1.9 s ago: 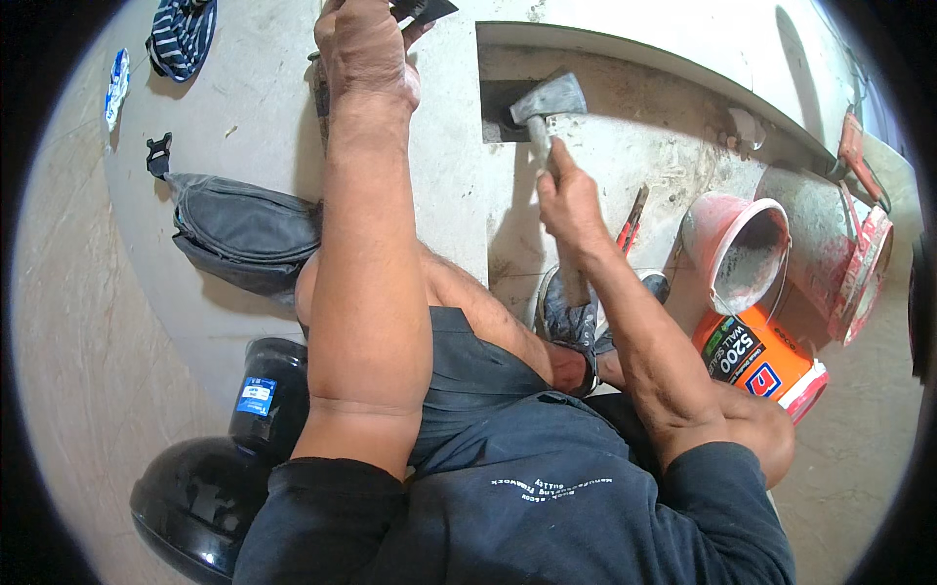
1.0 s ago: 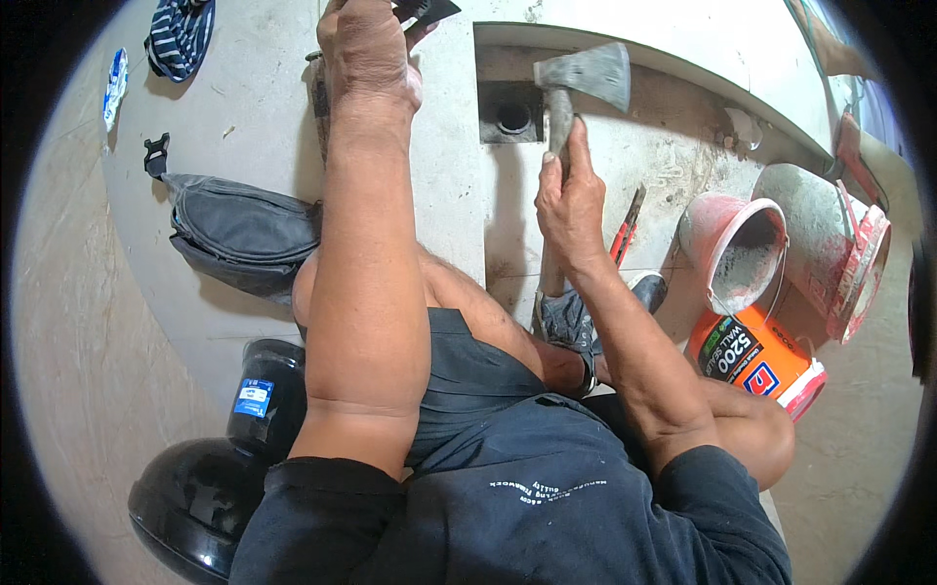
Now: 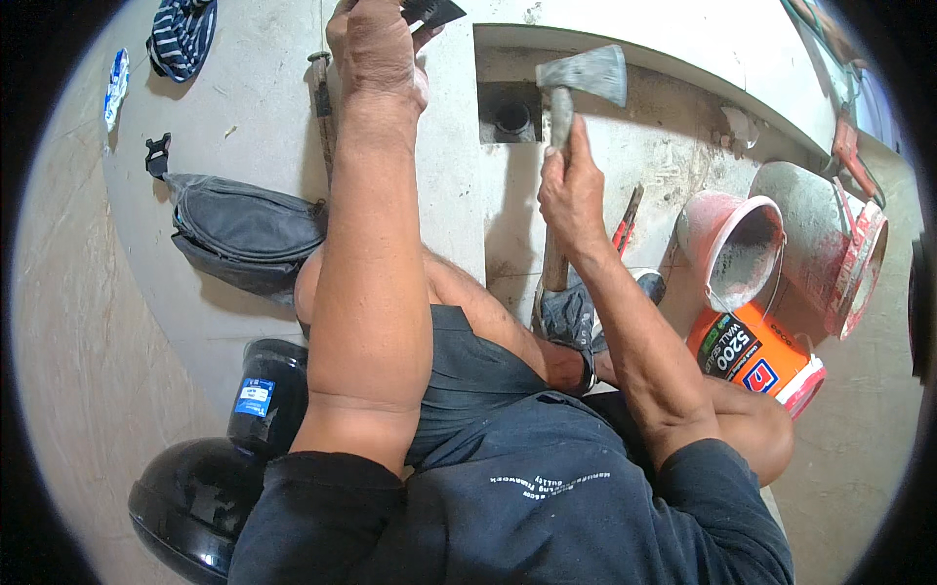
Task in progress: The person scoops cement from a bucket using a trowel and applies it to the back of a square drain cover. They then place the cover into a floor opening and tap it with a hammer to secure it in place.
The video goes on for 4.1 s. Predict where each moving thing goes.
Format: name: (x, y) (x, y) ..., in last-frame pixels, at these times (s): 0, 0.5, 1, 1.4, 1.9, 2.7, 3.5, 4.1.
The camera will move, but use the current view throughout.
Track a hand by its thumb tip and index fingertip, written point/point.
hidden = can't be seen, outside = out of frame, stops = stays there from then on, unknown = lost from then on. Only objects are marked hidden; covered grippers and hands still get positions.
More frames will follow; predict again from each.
square black drain cover with brass valve: (425, 12) (435, 9) (429, 6) outside outside outside outside outside
hatchet-style hammer with wooden handle: (561, 129) (568, 134) (518, 160) (650, 168) (671, 155) (673, 174) stops
right hand: (553, 158)/(573, 123) (552, 157)/(576, 131) (518, 180)/(531, 152) (639, 174)/(650, 164) (655, 166)/(670, 145) (520, 169)/(508, 141) (516, 161)/(509, 136) unknown

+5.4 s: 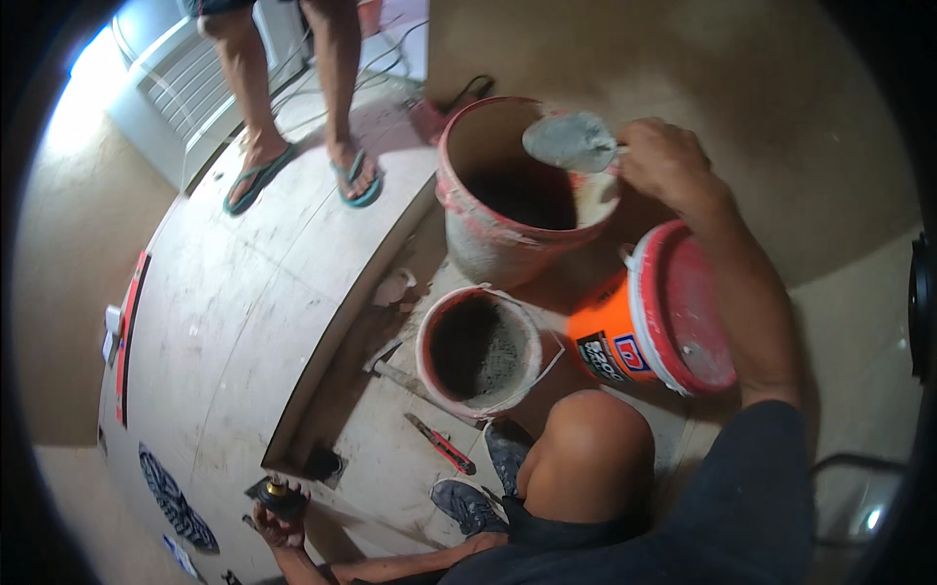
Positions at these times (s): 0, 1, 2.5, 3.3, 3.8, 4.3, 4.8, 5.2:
square black drain cover with brass valve: (277, 496) (484, 464) (495, 457) (495, 453) (492, 448) (495, 450) (488, 441) (483, 442)
metal trowel with rounded blade: (577, 143) (512, 312) (510, 315) (510, 354) (505, 357) (510, 348) (514, 334) (504, 332)
left hand: (253, 501)/(270, 477) (496, 490)/(473, 429) (510, 487)/(495, 427) (508, 482)/(493, 423) (507, 477)/(486, 420) (508, 476)/(487, 421) (504, 470)/(480, 412) (497, 473)/(475, 415)
right hand: (629, 159)/(632, 150) (545, 346)/(546, 341) (538, 345)/(540, 340) (533, 366)/(540, 362) (529, 371)/(534, 365) (525, 374)/(532, 367) (530, 355)/(535, 350) (526, 368)/(527, 358)

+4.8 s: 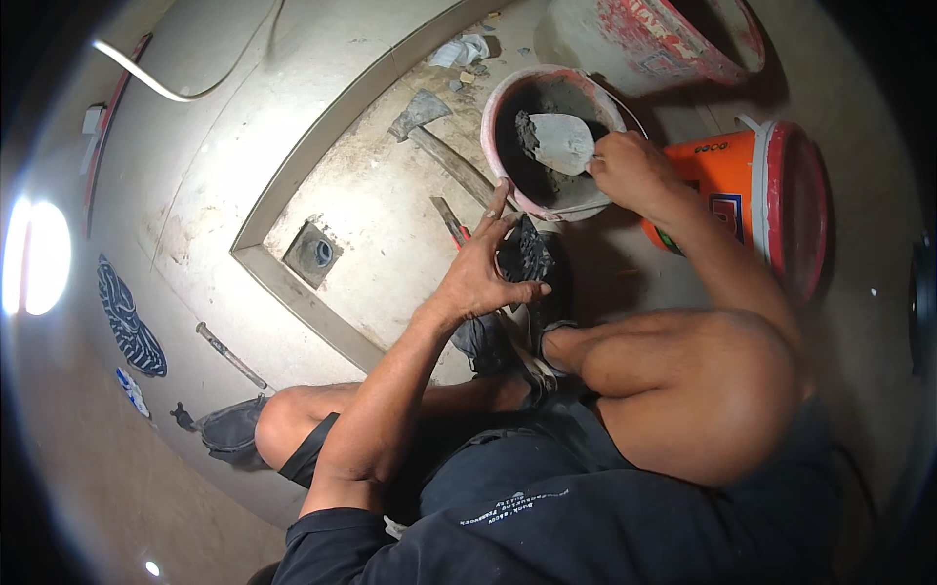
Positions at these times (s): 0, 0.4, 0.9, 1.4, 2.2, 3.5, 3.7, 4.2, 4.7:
square black drain cover with brass valve: (524, 253) (517, 253) (491, 233) (437, 209) (463, 181) (486, 166) (501, 173) (510, 179) (507, 179)
metal trowel with rounded blade: (564, 143) (553, 136) (552, 143) (553, 168) (605, 124) (605, 159) (619, 139) (579, 152) (583, 151)
left hand: (541, 294)/(517, 214) (531, 297)/(510, 218) (507, 261)/(485, 206) (393, 196)/(443, 183) (413, 150)/(483, 154) (441, 119)/(513, 138) (460, 119)/(523, 143) (475, 127)/(531, 149) (463, 116)/(528, 145)
right hand: (597, 160)/(601, 158) (589, 173)/(592, 163) (590, 179)/(593, 171) (595, 190)/(595, 183) (641, 192)/(643, 187) (651, 194)/(651, 186) (633, 194)/(624, 181) (611, 203)/(611, 185) (634, 190)/(625, 169)

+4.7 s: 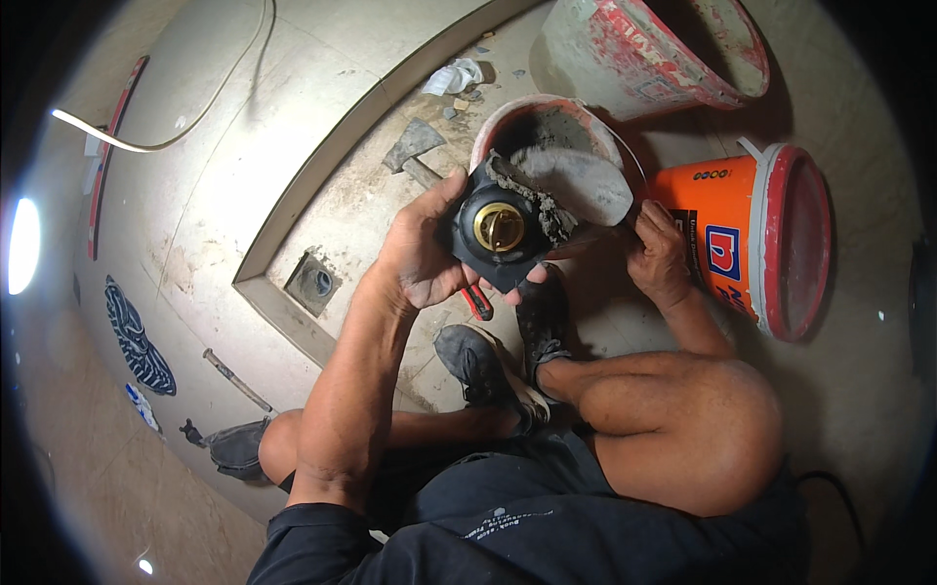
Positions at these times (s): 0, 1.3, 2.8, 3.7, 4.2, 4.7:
square black drain cover with brass valve: (499, 228) (505, 281) (463, 145) (460, 121) (469, 115) (459, 104)
metal trowel with rounded blade: (583, 186) (564, 180) (597, 138) (622, 144) (591, 154) (594, 150)
left hand: (454, 165)/(521, 189) (459, 179)/(493, 258) (385, 136)/(443, 95) (380, 117)/(439, 78) (380, 112)/(446, 71) (375, 109)/(434, 69)
right hand: (634, 226)/(625, 205) (632, 214)/(637, 206) (622, 217)/(624, 206) (635, 214)/(630, 199) (609, 217)/(603, 199) (624, 209)/(630, 199)

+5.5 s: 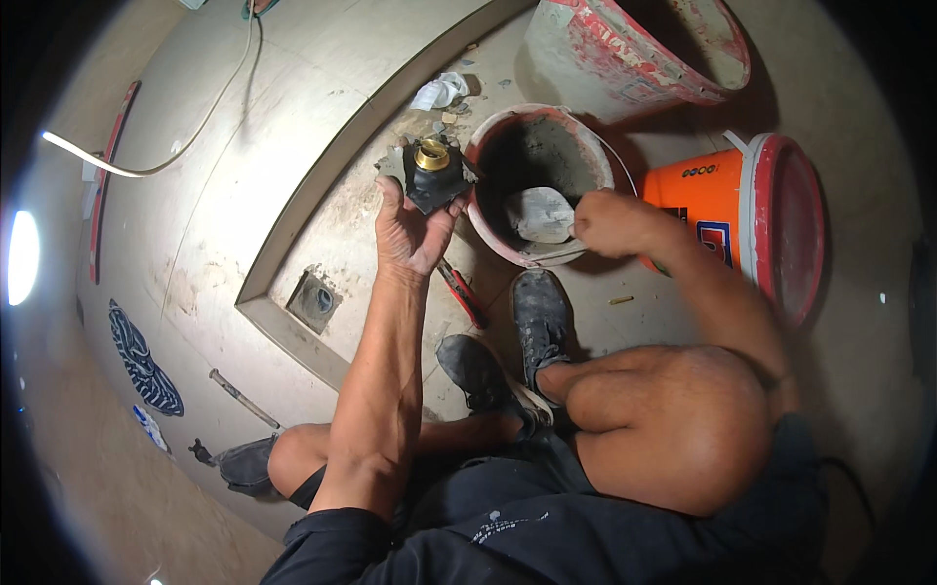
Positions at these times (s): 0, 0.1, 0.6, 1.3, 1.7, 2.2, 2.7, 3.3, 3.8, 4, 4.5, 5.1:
square black drain cover with brass valve: (430, 170) (429, 171) (419, 154) (464, 97) (434, 78) (405, 160) (397, 164) (467, 128) (373, 116) (391, 142) (421, 147) (489, 89)
metal trowel with rounded blade: (545, 215) (536, 200) (549, 179) (559, 151) (553, 182) (536, 183) (541, 190) (563, 168) (528, 182) (530, 201) (558, 182) (575, 153)
left hand: (377, 175)/(435, 145) (372, 177)/(425, 148) (365, 162)/(418, 134) (424, 111)/(424, 89) (367, 102)/(408, 70) (344, 179)/(368, 125) (345, 182)/(370, 138) (418, 139)/(442, 121) (330, 127)/(361, 82) (335, 161)/(366, 117) (367, 151)/(390, 113) (456, 94)/(454, 71)
right hand: (581, 230)/(595, 240) (569, 221)/(587, 233) (599, 231)/(590, 238) (585, 220)/(587, 199) (600, 223)/(602, 207) (567, 225)/(573, 223) (587, 235)/(587, 243) (595, 227)/(601, 208) (592, 222)/(592, 222) (574, 233)/(573, 234) (629, 231)/(621, 239) (619, 204)/(631, 210)

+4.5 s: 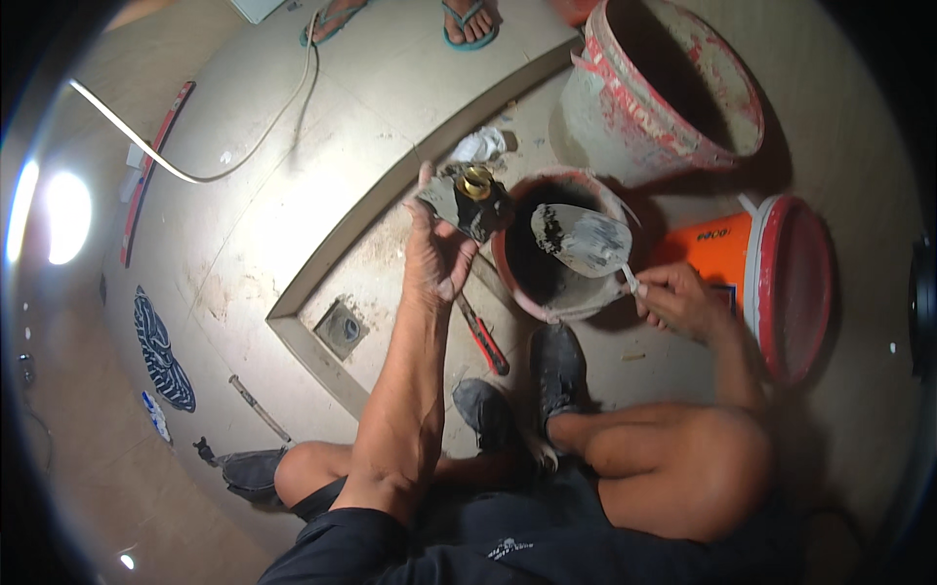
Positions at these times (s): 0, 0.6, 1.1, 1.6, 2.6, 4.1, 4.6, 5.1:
square black drain cover with brass valve: (468, 197) (533, 150) (538, 158) (530, 153) (516, 252) (500, 276) (479, 239) (362, 258)
metal trowel with rounded blade: (589, 241) (606, 215) (607, 223) (618, 236) (601, 231) (601, 238) (602, 255) (596, 272)
left hand: (420, 196)/(443, 162) (504, 153)/(503, 129) (499, 158)/(513, 137) (481, 155)/(496, 132) (449, 219)/(518, 219) (448, 234)/(502, 248) (410, 220)/(482, 215) (274, 283)/(351, 224)
right hand: (649, 291)/(642, 299) (642, 265)/(653, 272) (640, 271)/(651, 279) (647, 283)/(654, 277) (634, 279)/(634, 259) (636, 284)/(638, 269) (635, 290)/(640, 279) (567, 228)/(549, 188)

